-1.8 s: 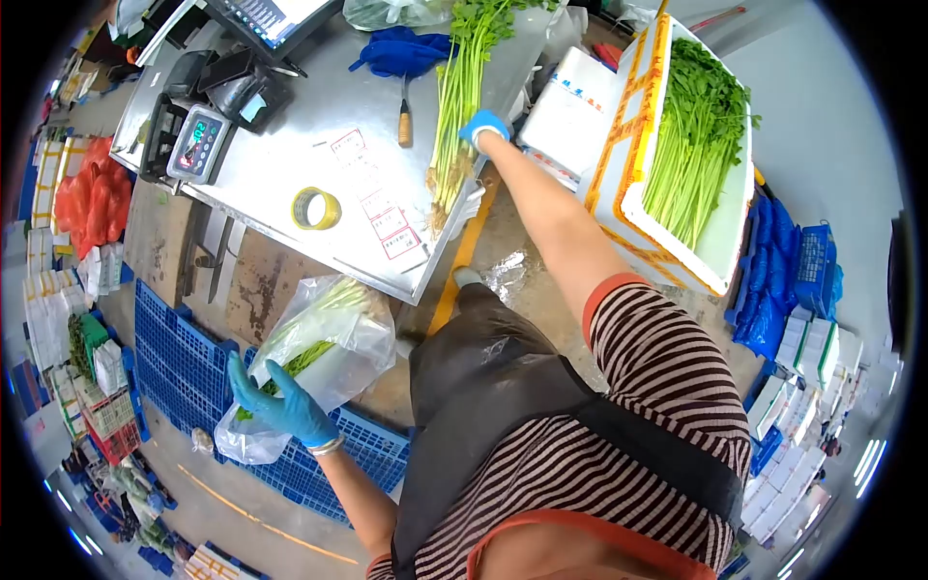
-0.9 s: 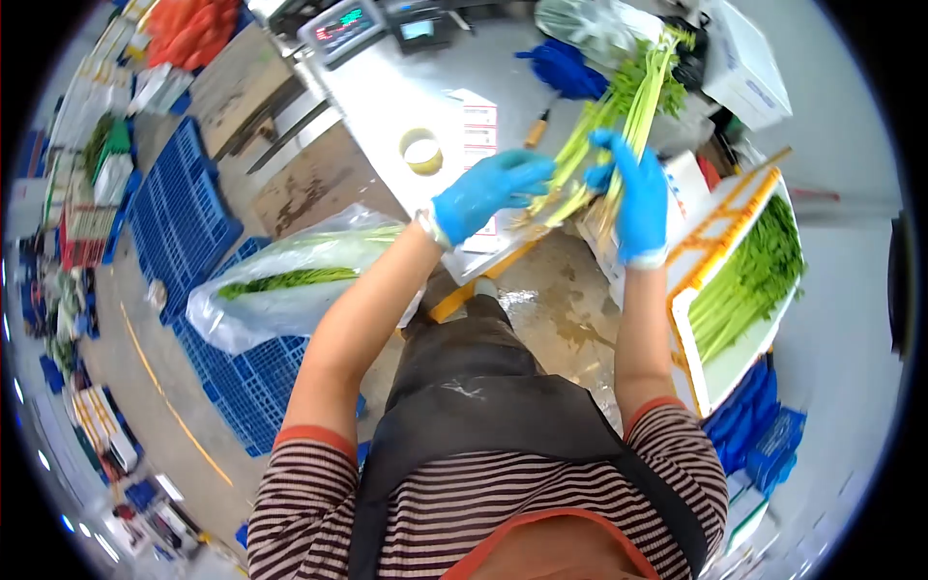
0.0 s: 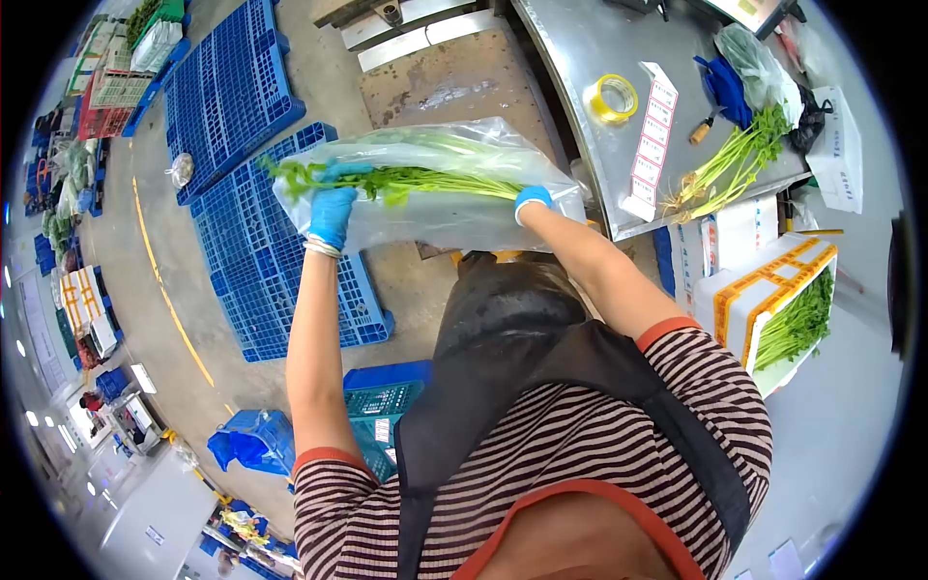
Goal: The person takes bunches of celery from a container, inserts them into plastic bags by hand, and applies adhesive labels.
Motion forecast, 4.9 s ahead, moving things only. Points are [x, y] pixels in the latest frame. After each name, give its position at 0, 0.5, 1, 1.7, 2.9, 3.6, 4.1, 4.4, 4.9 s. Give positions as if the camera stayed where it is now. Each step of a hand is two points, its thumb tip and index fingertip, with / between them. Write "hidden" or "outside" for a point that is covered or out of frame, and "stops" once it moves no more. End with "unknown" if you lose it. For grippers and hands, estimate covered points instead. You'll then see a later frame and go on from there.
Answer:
clear plastic bag of celery: [428, 186] [428, 186] [428, 186] [428, 186] [428, 186] [425, 187] [419, 205] [413, 203] [444, 206]
small celery bunch: [413, 181] [438, 178] [474, 159] [474, 159] hidden hidden hidden hidden hidden
small celery bunch: [735, 174] [735, 174] [739, 166] [764, 170] [418, 178] [425, 207] hidden hidden hidden
left hand: [355, 191]/[356, 165] [324, 159]/[311, 131] [401, 148]/[392, 119] [603, 175]/[603, 163] [341, 217]/[352, 187] [284, 239]/[300, 231] [427, 231]/[427, 178] [480, 200]/[457, 155] [417, 228]/[432, 230]
right hand: [520, 211]/[521, 205] [511, 220]/[505, 198] [697, 199]/[707, 209] [755, 191]/[742, 166] [510, 202]/[511, 201] [577, 194]/[564, 210] [515, 213]/[483, 190] [489, 207]/[496, 201] [509, 182]/[502, 190]

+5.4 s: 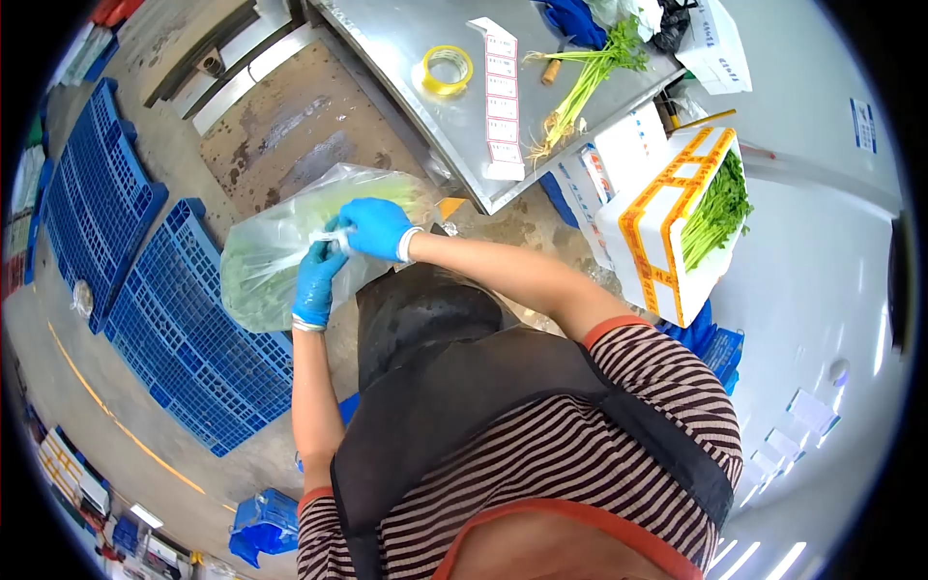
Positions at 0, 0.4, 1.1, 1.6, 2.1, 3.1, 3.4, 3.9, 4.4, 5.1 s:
clear plastic bag of celery: [312, 244] [318, 240] [346, 170] [358, 147] [358, 147] [319, 213] [316, 225] [300, 259] [250, 399] [190, 419]
yellow tape roll: [445, 70] [445, 70] [411, 13] outside stops
single adhesive label: [500, 46] [500, 46] [500, 46] [500, 46] [513, 60] [303, 158] [309, 186] [313, 217] hidden hidden
left hand: [347, 254]/[342, 230] [289, 233]/[270, 259] [417, 173]/[413, 159] [506, 63]/[477, 43] [509, 66]/[502, 60] [352, 261]/[330, 229] [325, 265]/[322, 251] [295, 297]/[292, 285] [207, 443]/[203, 436] [237, 417]/[240, 412]
right hand: [350, 236]/[349, 228] [305, 176]/[301, 174] [425, 37]/[424, 13] [494, 25]/[493, 26] [516, 52]/[513, 51] [314, 164]/[304, 159] [322, 231]/[300, 216] [337, 195]/[335, 159] [274, 319]/[267, 297] [294, 397]/[298, 375]

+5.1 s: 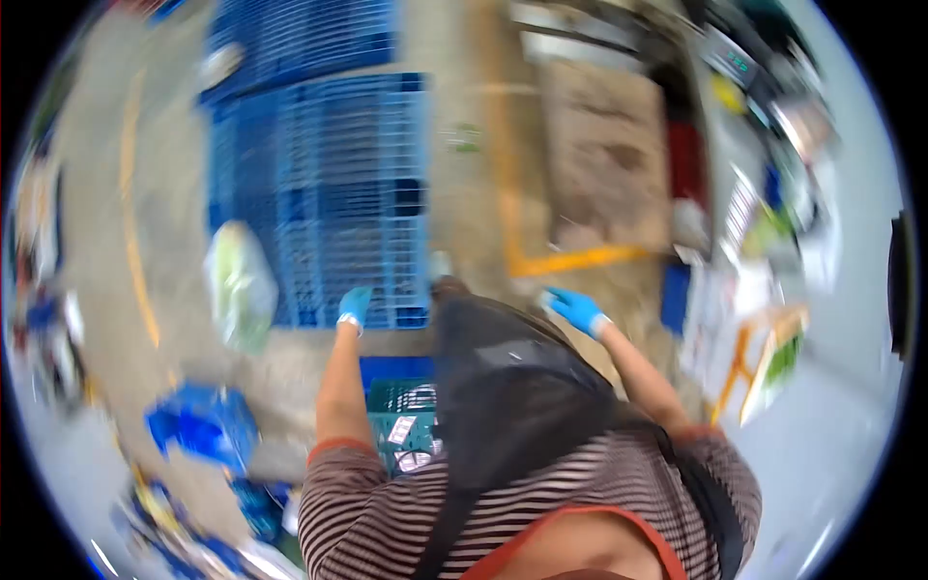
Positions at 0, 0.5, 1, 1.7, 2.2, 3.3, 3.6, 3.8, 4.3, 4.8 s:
empty clear plastic bag: hidden hidden hidden hidden hidden [801, 297] [790, 328] [784, 339] [758, 345] [734, 366]
left hand: [368, 290]/[369, 289] [620, 282]/[620, 278] [732, 307]/[732, 304] [770, 278]/[778, 274] [771, 270]/[775, 270] [791, 307]/[792, 303] [788, 329]/[786, 322] [784, 353]/[780, 347] [755, 308]/[752, 298] [730, 376]/[725, 374]
right hand: [549, 304]/[550, 290] [654, 375]/[650, 367] [772, 312]/[766, 308] [776, 273]/[773, 270] [772, 261]/[770, 263] [801, 324]/[801, 326] [799, 350]/[797, 351] [783, 353]/[777, 350] [759, 369]/[755, 377] [726, 390]/[722, 396]

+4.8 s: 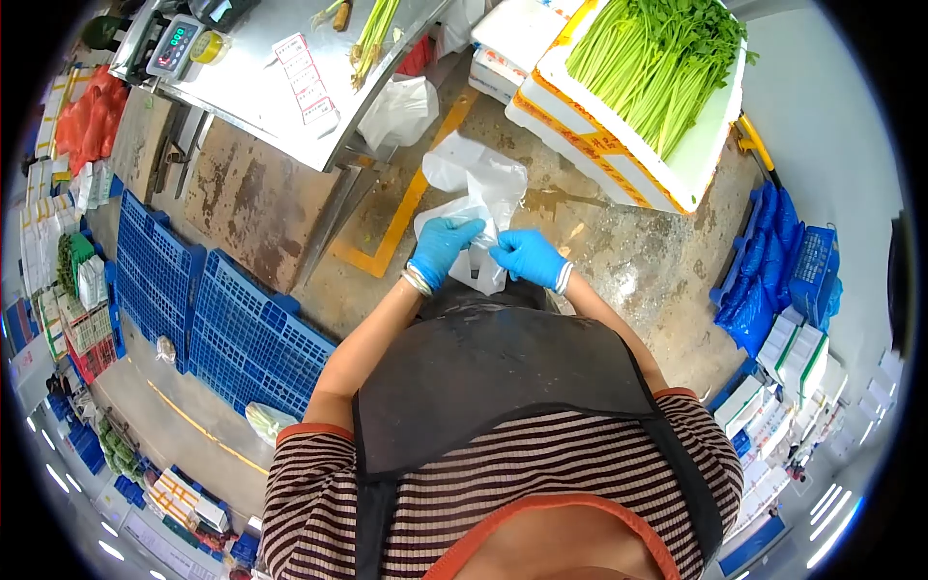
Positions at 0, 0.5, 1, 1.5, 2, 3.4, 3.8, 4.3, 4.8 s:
empty clear plastic bag: [471, 203] [446, 216] [334, 262] [357, 257] [370, 230] [215, 305] [147, 270] [197, 206] [206, 182]
left hand: [478, 225]/[479, 225] [370, 234]/[375, 239] [263, 298]/[263, 292] [297, 269]/[301, 274] [306, 248]/[312, 252] [247, 305]/[207, 289] [143, 346]/[128, 338] [247, 283]/[224, 274] [252, 118]/[254, 100]
right hand: [493, 252]/[506, 260] [642, 142]/[653, 147] [643, 139]/[649, 148] [645, 138]/[651, 148] [642, 139]/[648, 149] [211, 308]/[225, 316] [154, 171]/[147, 170] [247, 211]/[235, 172] [583, 113]/[591, 107]

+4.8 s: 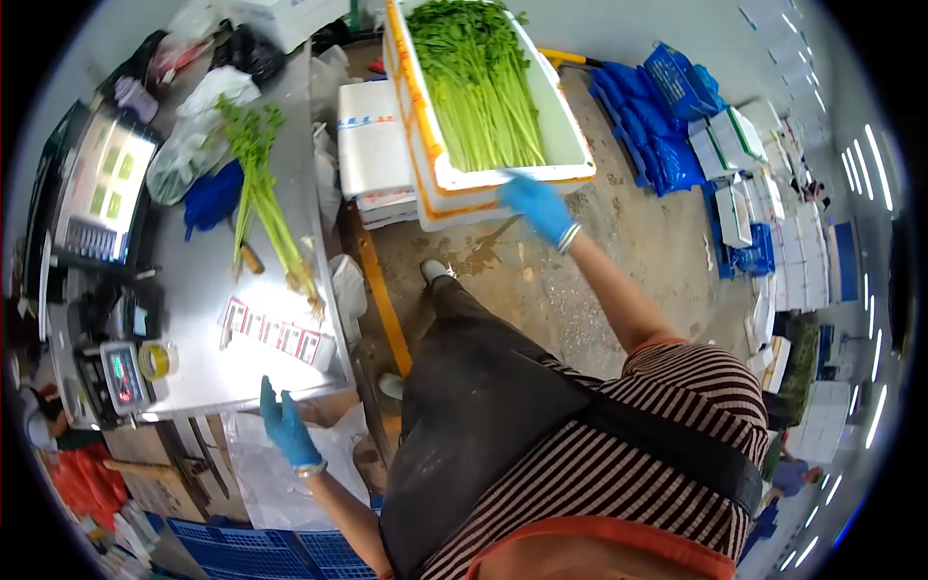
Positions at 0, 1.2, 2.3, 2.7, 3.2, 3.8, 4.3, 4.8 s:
large celery bunch: [476, 87] [481, 88] [491, 78] [499, 80] [482, 80] [482, 80] [502, 72] [515, 51]
left hand: [284, 394]/[268, 379] [527, 106]/[538, 102] [531, 106]/[522, 102] [520, 96]/[510, 91] [488, 137]/[485, 147] [506, 131]/[490, 148] [502, 108]/[489, 119] [500, 72]/[505, 96]
right hand: [506, 196]/[501, 185] [522, 137]/[532, 132] [515, 120]/[524, 121] [524, 111]/[521, 141] [528, 133]/[522, 164] [525, 114]/[504, 131] [523, 120]/[498, 131] [551, 84]/[527, 83]

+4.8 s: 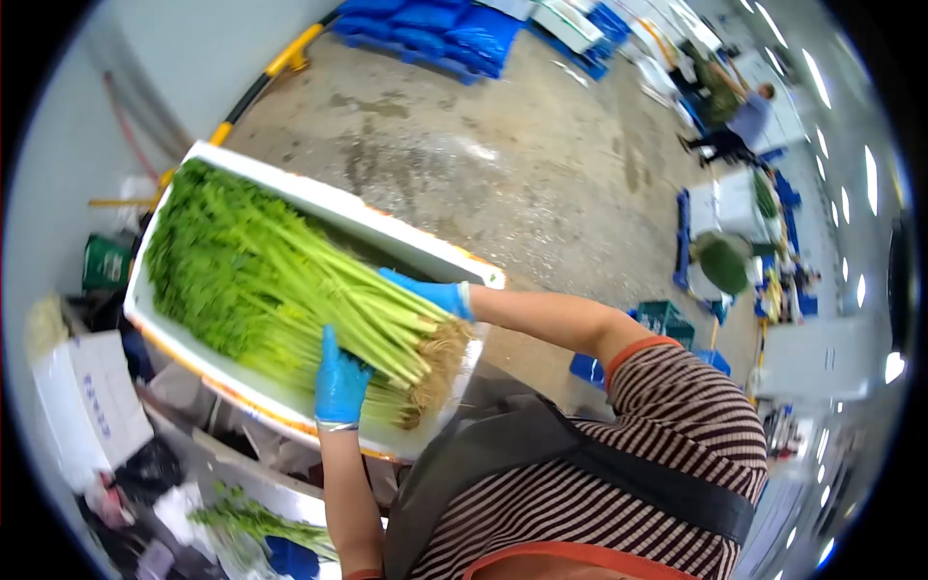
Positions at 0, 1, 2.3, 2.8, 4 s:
large celery bunch: [304, 290] [296, 287] [286, 312] [300, 304] [277, 356]
left hand: [326, 330]/[351, 318] [322, 337]/[349, 311] [306, 379]/[339, 362] [295, 334]/[321, 321] [266, 389]/[290, 334]
right hand: [384, 274]/[361, 304] [395, 296]/[412, 296] [359, 287]/[360, 288] [371, 290]/[350, 317] [415, 452]/[350, 405]

